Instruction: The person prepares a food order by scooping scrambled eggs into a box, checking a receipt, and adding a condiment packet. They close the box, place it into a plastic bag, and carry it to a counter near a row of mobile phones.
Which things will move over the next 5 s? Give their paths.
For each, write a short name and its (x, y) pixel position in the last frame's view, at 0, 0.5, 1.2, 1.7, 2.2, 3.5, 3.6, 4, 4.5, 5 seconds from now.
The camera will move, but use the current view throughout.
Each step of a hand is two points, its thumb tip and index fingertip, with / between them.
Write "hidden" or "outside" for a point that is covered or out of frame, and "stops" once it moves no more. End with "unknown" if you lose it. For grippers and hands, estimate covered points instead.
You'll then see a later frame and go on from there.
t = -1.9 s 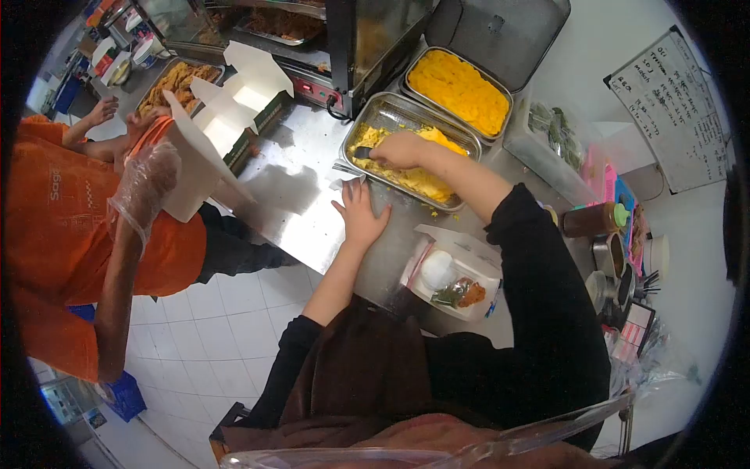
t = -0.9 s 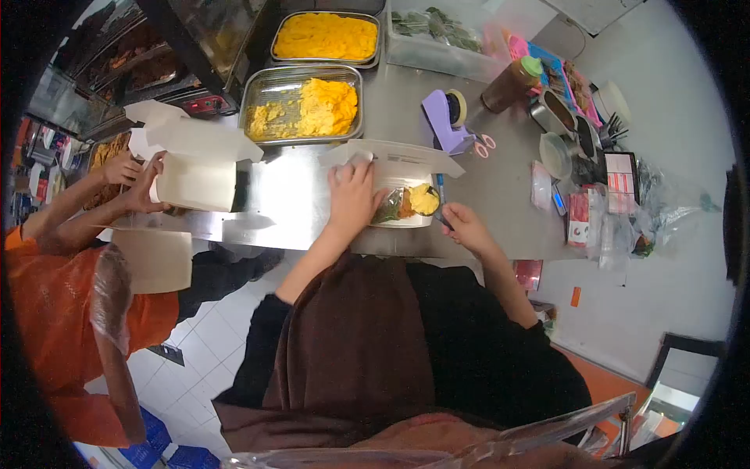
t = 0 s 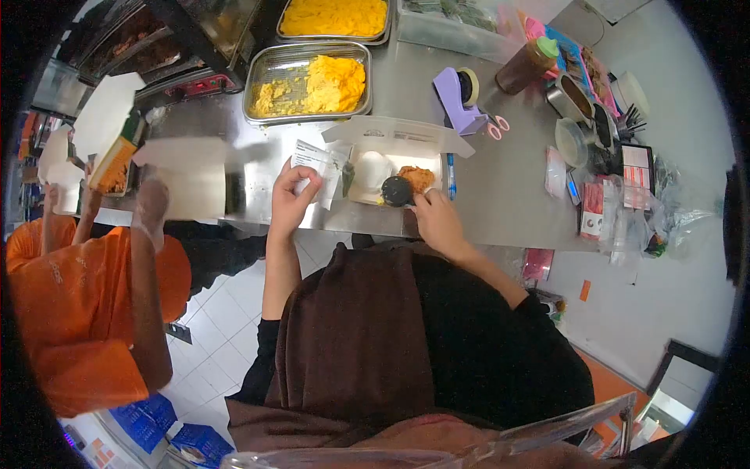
black serving scoop: (397, 191) (398, 188) (420, 171) (447, 152) (316, 73) (274, 98) stops
white paper receipt: (318, 170) (320, 173) (324, 172) (370, 167) (325, 160) (527, 132) (524, 132) (431, 157) (365, 225) (344, 250)
green sauce packet: (347, 176) (342, 181) (362, 190) (376, 196) (386, 194) stops
orange-brown condiment packet: hidden hidden hidden hidden hidden (607, 90) (610, 89) (575, 85) (408, 165) (393, 178)
left hand: (320, 181)/(315, 182) (323, 185)/(318, 188) (327, 186)/(323, 188) (368, 175)/(367, 175) (335, 181)/(338, 163) (540, 137)/(542, 125) (537, 140)/(538, 127) (458, 173)/(452, 154) (377, 242)/(360, 228) (354, 270)/(336, 259)
right hand: (416, 208)/(419, 198) (415, 212)/(418, 204) (430, 202)/(431, 197) (462, 183)/(456, 182) (348, 61)/(345, 63) (609, 94)/(609, 92) (616, 90)/(617, 92) (597, 100)/(588, 92) (437, 181)/(427, 163) (419, 178)/(415, 172)

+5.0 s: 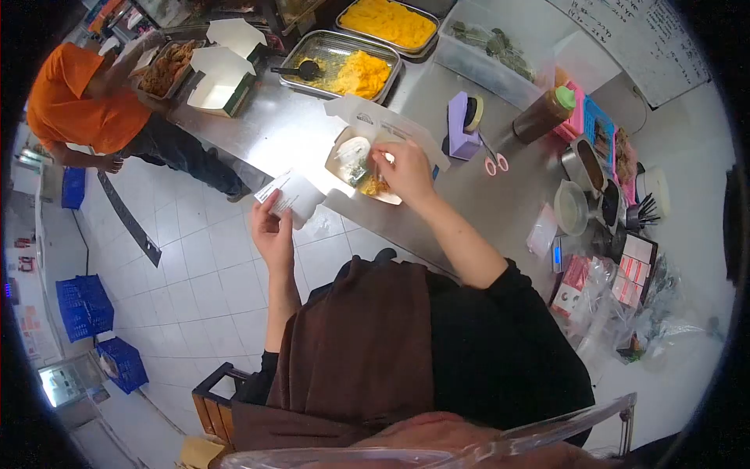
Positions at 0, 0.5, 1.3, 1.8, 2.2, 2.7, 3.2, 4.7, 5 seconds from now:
white paper receipt: (292, 195) (400, 191) (440, 223) stops
blue pen: (435, 174) (432, 181) (473, 232) (471, 232) (478, 238) (448, 244) (457, 244) (447, 253) (455, 252)
left hand: (289, 210)/(278, 192) (386, 223)/(390, 201) (431, 239)/(428, 211) stops
right hand: (378, 157)/(379, 153) (433, 191)/(434, 184) (478, 235)/(481, 219) (473, 231)/(481, 222) (476, 233)/(483, 229) (438, 238)/(441, 237) (452, 235)/(455, 238) (438, 247)/(443, 247) (445, 248)/(447, 243)

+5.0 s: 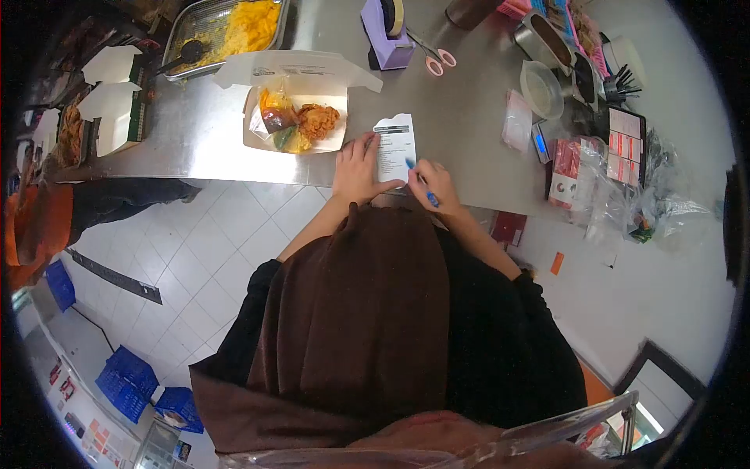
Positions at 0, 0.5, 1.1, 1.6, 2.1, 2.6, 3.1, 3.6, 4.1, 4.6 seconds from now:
cardboard meal box with logo lid: (295, 115) (295, 115) (298, 131) (304, 131) (307, 130) (306, 129) (310, 133) stops
left hand: (396, 181)/(376, 135) (229, 91)/(213, 59) (246, 134)/(251, 118) (300, 164)/(253, 122) (305, 163)/(256, 122) (288, 174)/(284, 134) (298, 188)/(288, 138) (304, 176)/(289, 148) (306, 173)/(290, 147) (307, 179)/(295, 151)
right hand: (411, 177)/(411, 171) (361, 102)/(366, 53) (341, 112)/(337, 82) (347, 120)/(338, 89) (342, 155)/(350, 99) (343, 153)/(321, 122) (348, 151)/(324, 133) (349, 161)/(331, 136) (334, 162)/(321, 132) (353, 151)/(326, 137)

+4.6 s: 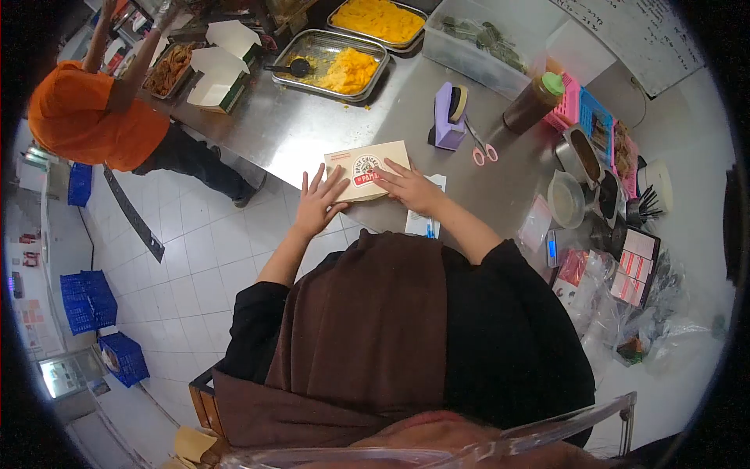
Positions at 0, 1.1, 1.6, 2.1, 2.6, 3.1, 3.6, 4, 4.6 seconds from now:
cardboard meal box with logo lid: (368, 171) (398, 203) (439, 189) stops
white paper receipt: (424, 215) (412, 197) (407, 196) (406, 197) (404, 198) (448, 189) stops
left hand: (347, 204)/(347, 179) (414, 235)/(395, 186) (405, 224)/(401, 200) (403, 224)/(394, 186) (403, 225)/(393, 187) (402, 222)/(393, 186) (402, 223)/(393, 198) (403, 226)/(390, 201) (441, 190)/(433, 171)
right hand: (391, 198)/(375, 178) (424, 182)/(430, 169) (465, 120)/(458, 119) (419, 191)/(412, 159) (426, 196)/(429, 167) (465, 121)/(458, 122) (460, 147)/(459, 151) (381, 184)/(375, 152) (597, 306)/(607, 301)

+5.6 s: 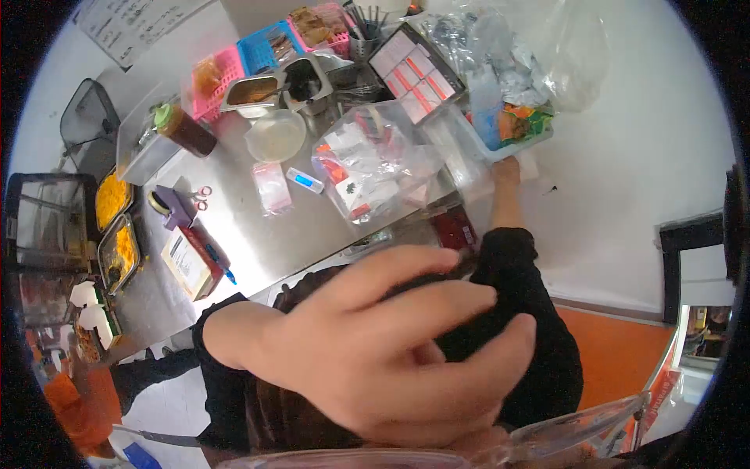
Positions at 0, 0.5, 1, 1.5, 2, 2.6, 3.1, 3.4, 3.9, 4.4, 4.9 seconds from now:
clear plastic bag: (498, 171) (454, 164) (292, 217) (273, 233) (272, 249) (269, 225) (296, 220) (267, 215) (260, 234) stops
left hand: (473, 375)/(487, 356) (352, 245)/(355, 192) (240, 250)/(231, 230) (236, 266)/(245, 259) (191, 248)/(194, 240) (259, 248)/(250, 244) (246, 239)/(252, 243) (154, 239)/(169, 234) (213, 240)/(207, 246) stops
right hand: (500, 162)/(508, 162) (396, 200)/(400, 191) (414, 105)/(414, 91) (295, 217)/(295, 179) (351, 218)/(301, 210) (283, 236)/(285, 237) (297, 222)/(312, 225) (369, 198)/(391, 202) (422, 122)/(420, 105) (430, 119)/(431, 100) (432, 117)/(434, 100)

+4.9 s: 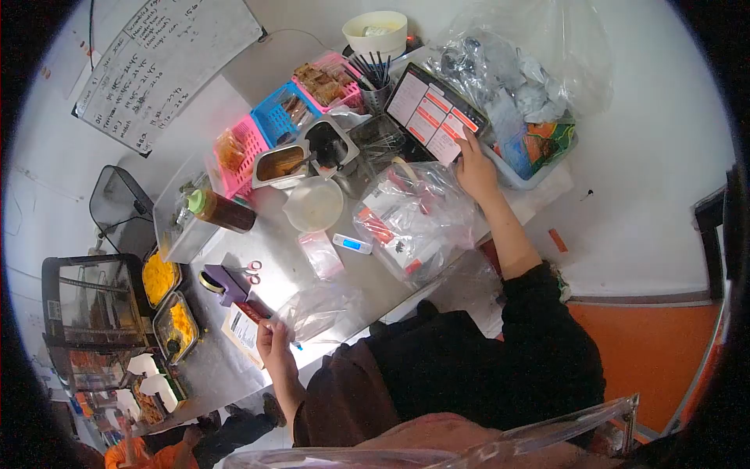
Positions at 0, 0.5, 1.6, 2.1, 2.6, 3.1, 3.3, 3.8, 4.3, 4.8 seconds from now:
clear plastic bag: (321, 311) (323, 309) (312, 312) (298, 331) (289, 349) (291, 345) (295, 343) (311, 368) (309, 353) (321, 350)
left hand: (281, 324)/(278, 331) (282, 321)/(278, 328) (283, 335)/(278, 327) (268, 355)/(261, 351) (272, 349)/(252, 335) (259, 365)/(245, 364) (256, 374)/(245, 371) (283, 401)/(286, 392) (279, 389)/(275, 377) (295, 389)/(292, 374)
right hand: (463, 160)/(460, 142) (464, 158)/(462, 143) (343, 299)/(333, 288) (330, 317)/(304, 308) (310, 339)/(291, 334) (355, 340)/(341, 338) (365, 307)/(353, 302) (376, 303)/(369, 321) (359, 296)/(352, 294) (359, 287)/(355, 282)

